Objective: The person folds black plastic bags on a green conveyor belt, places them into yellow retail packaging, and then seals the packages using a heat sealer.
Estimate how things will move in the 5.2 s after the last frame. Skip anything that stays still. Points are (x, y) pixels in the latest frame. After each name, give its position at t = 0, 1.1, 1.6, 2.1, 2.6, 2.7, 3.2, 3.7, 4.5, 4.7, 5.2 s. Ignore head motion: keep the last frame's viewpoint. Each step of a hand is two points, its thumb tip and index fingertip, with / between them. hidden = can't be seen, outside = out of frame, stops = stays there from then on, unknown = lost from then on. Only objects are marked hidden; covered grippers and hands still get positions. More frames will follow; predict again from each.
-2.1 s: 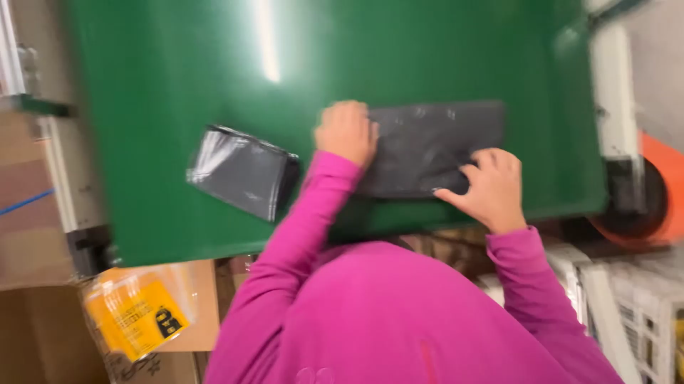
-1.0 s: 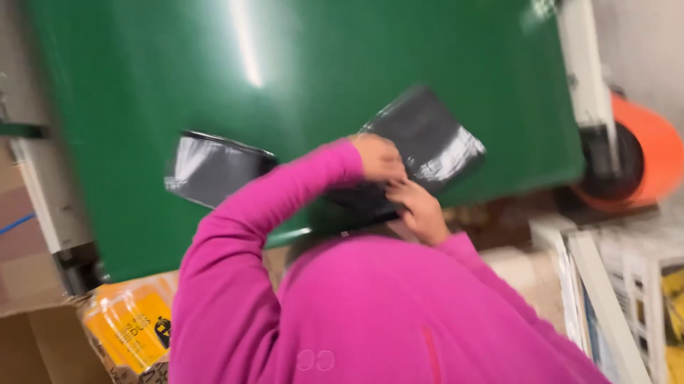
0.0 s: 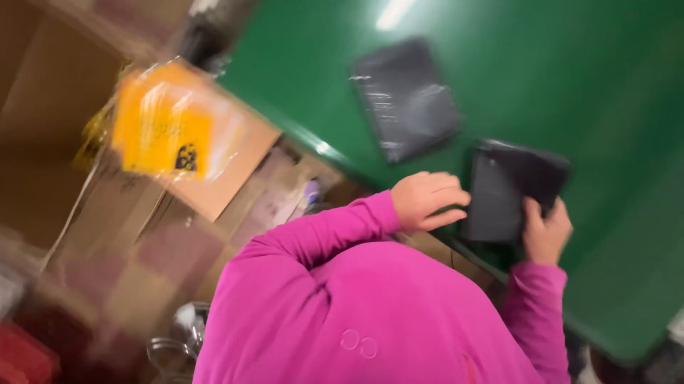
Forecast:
black plastic bag bundle: (513, 192) (497, 183) (516, 231) (465, 200) (445, 195) (445, 195) hidden hidden hidden hidden hidden
black plastic bag bundle: (406, 99) (406, 99) (406, 99) (406, 99) (406, 99) (406, 99) (406, 99) (356, 121) (354, 120) (349, 123) (350, 162)
yellow retail package: (166, 139) (193, 112) (517, 79) (527, 98) (498, 105) (493, 110) (496, 130) (447, 161) stops
yellow retail package: hidden (153, 152) (153, 152) (153, 152) (153, 152) (153, 152) (153, 152) (153, 152) (133, 170) (134, 171) (112, 146)
left hand: (462, 215)/(464, 202) (259, 125)/(258, 124) (495, 149)/(498, 135) (506, 165)/(510, 152) (433, 149)/(428, 139) (427, 146)/(424, 137) (451, 141)/(446, 134) (365, 89)/(359, 71) (181, 180)/(179, 180) (187, 187)/(179, 184) (142, 147)/(144, 147)
right hand: (528, 197)/(536, 191) (514, 192)/(520, 196) (543, 242)/(545, 227) (485, 207)/(492, 200) (506, 168)/(498, 171) (505, 171)/(497, 178) (552, 171)/(545, 179) (395, 133)/(418, 99) (374, 118)/(380, 115) (370, 119)/(375, 116) (376, 156)/(380, 151)

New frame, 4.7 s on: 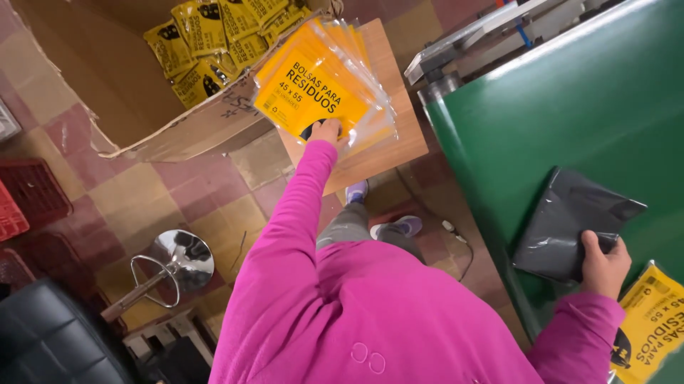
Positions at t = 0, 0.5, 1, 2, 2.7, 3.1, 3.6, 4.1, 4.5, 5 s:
black plastic bag bundle: (572, 224) (555, 265) (588, 312) (524, 264) (532, 249) hidden hidden hidden hidden hidden
yellow retail package: (647, 323) (647, 323) (647, 323) (647, 323) (647, 323) (647, 323) (647, 323) (647, 323) outside outside
yellow retail package: (312, 91) (345, 80) (641, 150) (643, 192) (571, 188) outside (663, 324) (655, 315) outside outside
left hand: (346, 139)/(339, 130) (374, 103)/(372, 101) (584, 224)/(599, 212) (595, 248)/(606, 245) (495, 203)/(498, 196) (676, 250)/outside (671, 348)/outside (631, 358)/outside (639, 342)/outside outside
right hand: (588, 232)/(593, 232) (576, 273)/(580, 269) (601, 324)/(605, 304) (547, 243)/(568, 238) (580, 266)/(575, 267) outside (629, 377)/(627, 378) (628, 370)/(632, 372) outside outside

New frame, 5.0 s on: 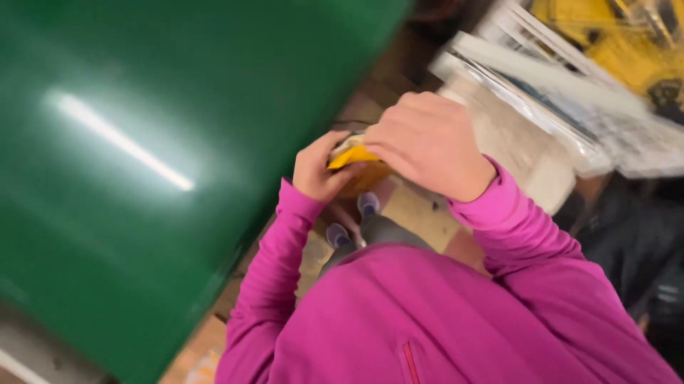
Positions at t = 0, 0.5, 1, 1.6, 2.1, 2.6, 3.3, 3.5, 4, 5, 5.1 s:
yellow retail package: (361, 176) (558, 137) (572, 186) hidden hidden hidden (560, 129) (567, 136) (555, 163) (574, 159) (575, 156)
yellow retail package: (353, 156) (534, 156) (516, 158) (494, 181) (497, 165) (501, 161) (483, 94) (494, 100) (468, 140) stops
white heat sealer arm with black grip: (561, 83) (561, 83) (561, 83) (561, 83) (561, 83) (561, 83) (561, 83) (561, 83) (506, 121) (477, 128) (477, 125)
left hand: (366, 169)/(354, 139) (518, 137)/(514, 130) (490, 122)/(478, 123) (466, 144)/(461, 142) (499, 194)/(489, 166) (503, 200)/(492, 168) (479, 158)/(468, 117) (488, 164)/(477, 121) (492, 160)/(473, 125) (554, 194)/(548, 155) (555, 192)/(548, 154)
right hand: (368, 147)/(371, 137) (559, 159)/(556, 155) (584, 184)/(585, 177) unknown

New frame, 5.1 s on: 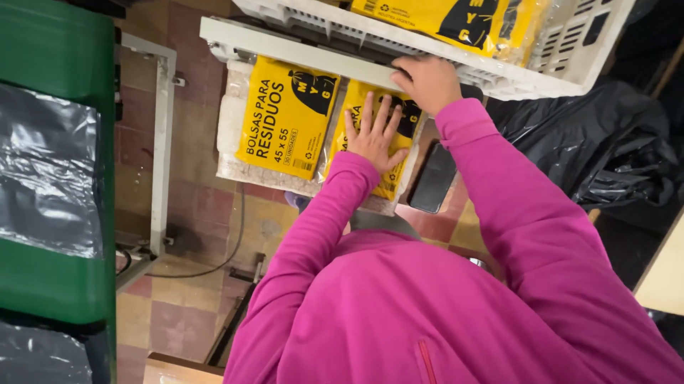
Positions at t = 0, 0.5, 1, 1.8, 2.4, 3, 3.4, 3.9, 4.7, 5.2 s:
yellow retail package: (374, 139) (346, 138) (346, 138) (346, 138) (346, 138) (346, 138) (346, 138) (346, 138) (346, 138) (382, 140)
yellow retail package: (287, 117) (272, 109) (279, 104) (302, 101) (301, 108) (304, 100) (306, 96) (302, 96) (301, 98) (322, 111)
white heat sealer arm with black grip: (342, 62) (329, 61) (358, 68) (397, 52) (395, 67) (403, 58) (410, 53) (408, 53) (393, 49) (389, 30)
left hand: (408, 151)/(396, 106) (345, 96)/(325, 65) (330, 101)/(283, 70) (331, 90)/(290, 80) (326, 102)/(284, 90) (328, 96)/(288, 85) (331, 93)/(288, 81) (326, 93)/(284, 81) (330, 96)/(277, 75) (318, 110)/(278, 96)
right hand: (391, 76)/(395, 66) (398, 82)/(401, 57) (413, 76)/(414, 64) (434, 49)/(434, 37) (422, 70)/(421, 59) (427, 65)/(428, 53) (433, 61)/(432, 49) (426, 60)/(426, 50) (427, 67)/(426, 56) (419, 128)/(434, 118)

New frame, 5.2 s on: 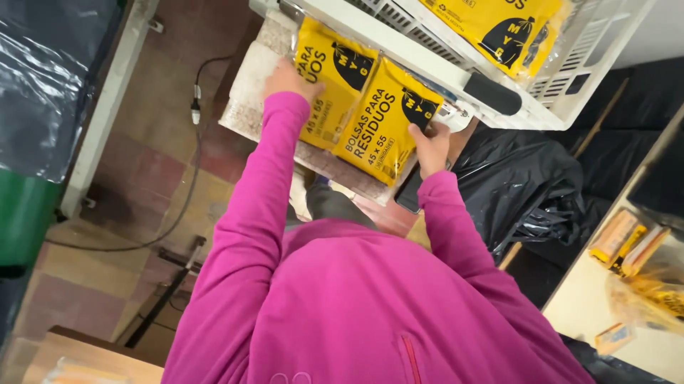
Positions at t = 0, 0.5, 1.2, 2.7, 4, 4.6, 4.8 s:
yellow retail package: (387, 121) (312, 125) (186, 127) hidden hidden hidden hidden
yellow retail package: (329, 83) (252, 99) (185, 47) hidden hidden hidden hidden
left hand: (321, 86)/(281, 61) (247, 113)/(235, 91) (162, 109)/(154, 81) outside outside outside outside
right hand: (413, 125)/(426, 120) (343, 117)/(346, 96) (250, 109)/(242, 88) (68, 73)/(38, 33) outside outside outside

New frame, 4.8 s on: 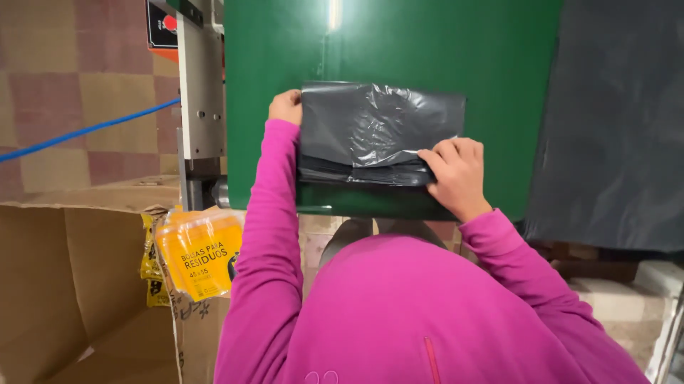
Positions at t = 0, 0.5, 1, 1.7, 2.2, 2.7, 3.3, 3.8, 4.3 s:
black plastic bag bundle: (379, 133) (378, 149) (388, 189) (393, 185) (382, 186) stops
black plastic bag bundle: (618, 123) (618, 123) (618, 123) (618, 123) (535, 142) (514, 90) (528, 105) (556, 138) (529, 137)
left hand: (303, 96)/(306, 97) (376, 167)/(365, 122) (365, 239)/(358, 230) (457, 246)/(481, 216) (555, 241)/(568, 235) (524, 114)/(513, 111) (514, 92)/(497, 103) (587, 147)/(596, 116) (512, 211)/(517, 182)
right hand: (431, 171)/(422, 153) (379, 143)/(407, 98) (371, 250)/(364, 233) (521, 256)/(522, 245) (654, 262)/outside outside outside (608, 167)/(632, 137) (589, 193)/(628, 162)

